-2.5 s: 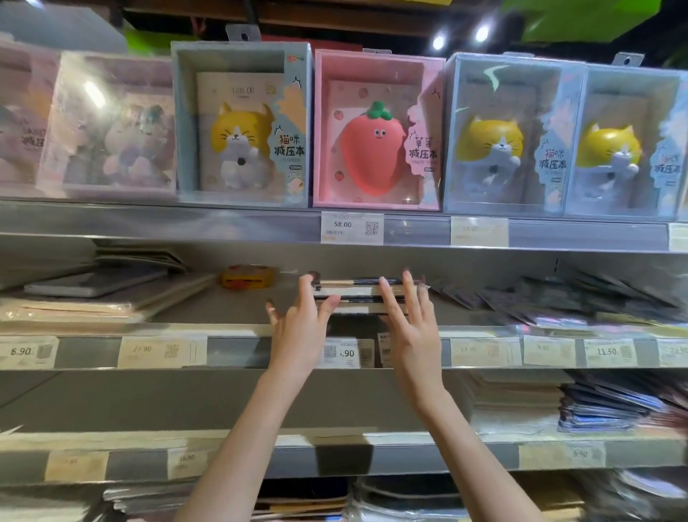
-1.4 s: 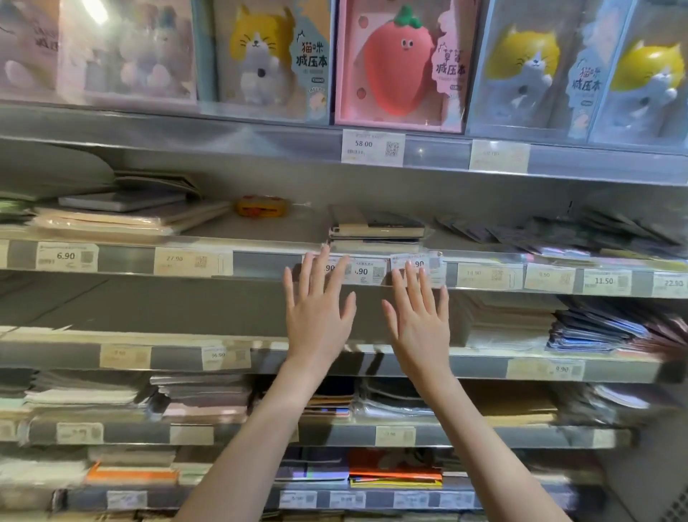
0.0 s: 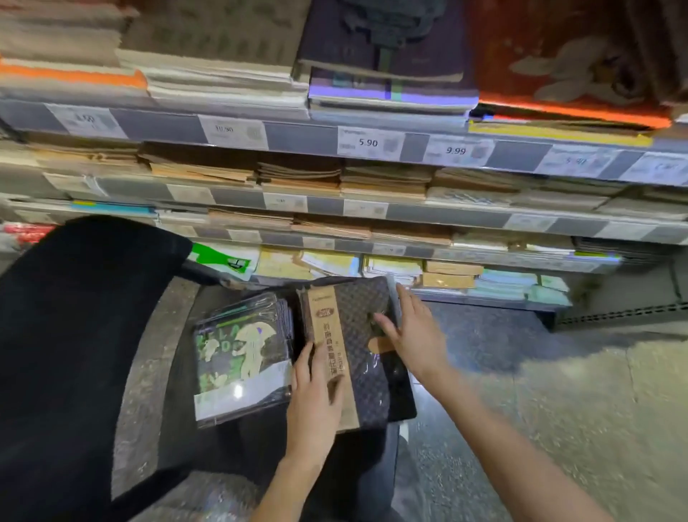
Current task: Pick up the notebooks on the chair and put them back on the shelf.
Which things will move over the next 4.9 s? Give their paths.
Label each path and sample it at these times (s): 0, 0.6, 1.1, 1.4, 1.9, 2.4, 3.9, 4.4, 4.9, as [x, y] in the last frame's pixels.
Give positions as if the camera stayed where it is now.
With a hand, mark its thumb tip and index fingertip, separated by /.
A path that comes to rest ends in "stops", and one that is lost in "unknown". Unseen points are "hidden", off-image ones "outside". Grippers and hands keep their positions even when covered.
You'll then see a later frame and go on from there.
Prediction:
dark lattice-pattern notebooks with tan strap: [357, 350] [357, 352] [363, 347] [384, 299] hidden hidden hidden hidden hidden
left hand: [344, 370]/[322, 335] [342, 377]/[312, 342] [347, 374]/[318, 334] [356, 335]/[324, 286] unknown
right hand: [376, 310]/[395, 278] [373, 318]/[388, 285] [385, 312]/[403, 281] [422, 254]/[450, 216] unknown

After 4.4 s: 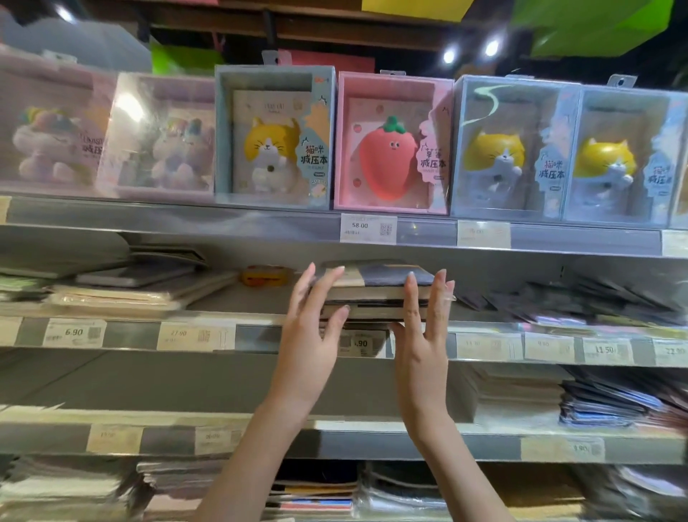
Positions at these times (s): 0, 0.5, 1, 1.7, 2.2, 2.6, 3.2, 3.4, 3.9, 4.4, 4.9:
left hand: [348, 306]/[352, 267] [349, 280]/[345, 259] [350, 283]/[342, 266] [344, 345]/[341, 312] [319, 467]/[316, 424] outside outside outside outside outside outside
right hand: [394, 323]/[406, 273] [390, 293]/[398, 262] [389, 298]/[398, 268] [372, 344]/[384, 310] [350, 452]/[359, 416] outside outside outside outside outside outside

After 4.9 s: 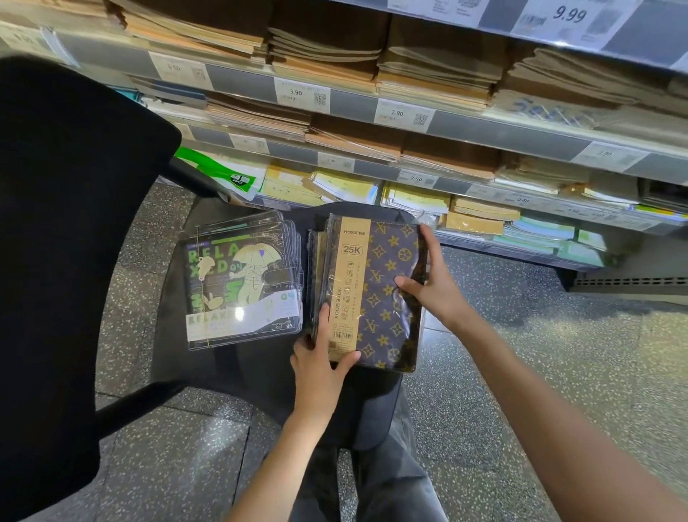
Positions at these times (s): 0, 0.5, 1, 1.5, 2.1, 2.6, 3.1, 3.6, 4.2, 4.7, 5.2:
brown monogram-pattern notebooks: [374, 293] [410, 302] hidden hidden hidden hidden hidden hidden hidden hidden hidden
left hand: [357, 347]/[321, 301] [395, 349]/[346, 295] [465, 271]/[392, 132] unknown
right hand: [397, 280]/[419, 224] [441, 273]/[469, 212] [651, 83]/outside unknown

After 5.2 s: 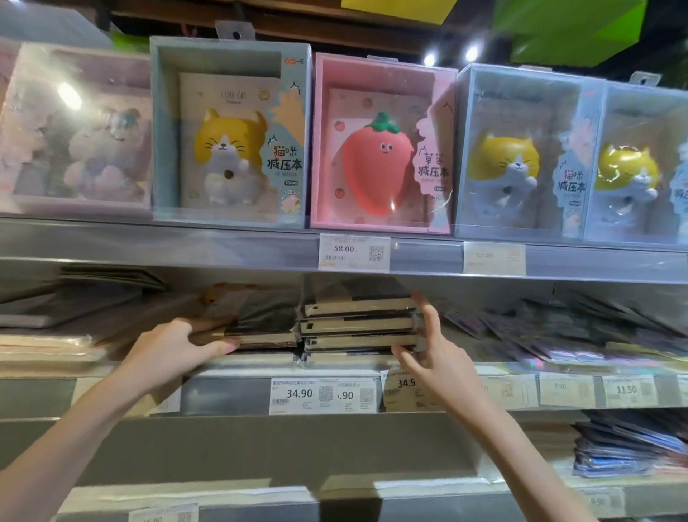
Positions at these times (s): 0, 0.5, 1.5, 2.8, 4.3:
dark notebooks with tan bands: [358, 349] [364, 349] [455, 352] [438, 350] [451, 353]
dark lattice-pattern notebooks with tan strap: [357, 312] [364, 313] [456, 317] [454, 311] hidden
brown monogram-pattern notebooks: [254, 336] [260, 335] [350, 344] [350, 342] [347, 349]
left hand: [237, 340]/[193, 348] [248, 343]/[221, 352] [347, 341]/[319, 328] [335, 339]/[305, 333] outside
right hand: [395, 344]/[415, 295] [401, 344]/[421, 292] [492, 353]/[518, 295] [437, 350]/[450, 308] outside

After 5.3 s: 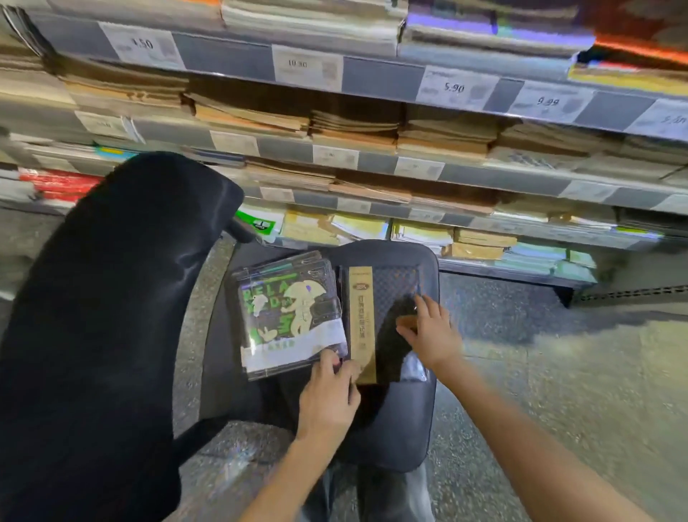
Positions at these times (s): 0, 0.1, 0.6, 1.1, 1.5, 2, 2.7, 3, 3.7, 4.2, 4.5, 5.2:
dark checkered notebook with tan strap: [385, 324] [385, 324] [386, 324] [410, 314] [478, 228] hidden hidden hidden hidden hidden hidden hidden
left hand: [356, 384]/[353, 361] [354, 402]/[357, 375] [366, 379]/[352, 355] [399, 374]/[389, 355] [430, 314]/[420, 297] outside unknown
right hand: [399, 322]/[417, 292] [398, 327]/[423, 295] [399, 332]/[418, 309] [427, 316]/[445, 289] [496, 241]/[532, 195] unknown

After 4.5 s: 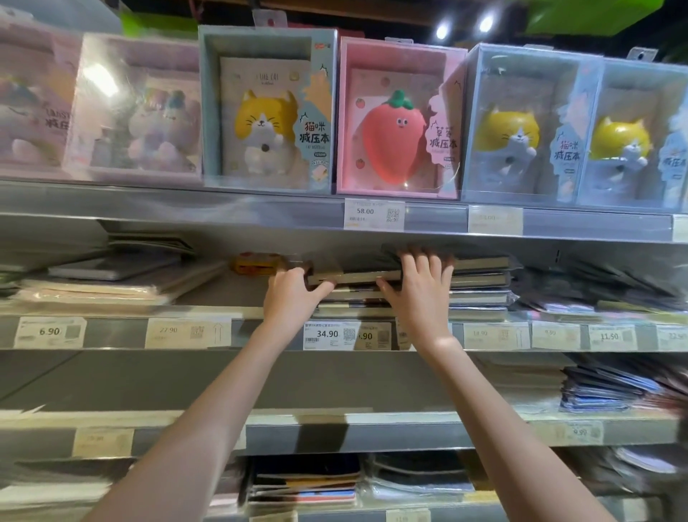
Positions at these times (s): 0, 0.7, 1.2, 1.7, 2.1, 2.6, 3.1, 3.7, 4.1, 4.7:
left hand: [332, 279]/[307, 277] [308, 350]/[310, 321] [269, 502]/[274, 459] outside outside outside outside outside outside outside
right hand: [382, 285]/[403, 267] [350, 350]/[369, 319] [308, 479]/[327, 430] outside outside outside outside outside outside outside

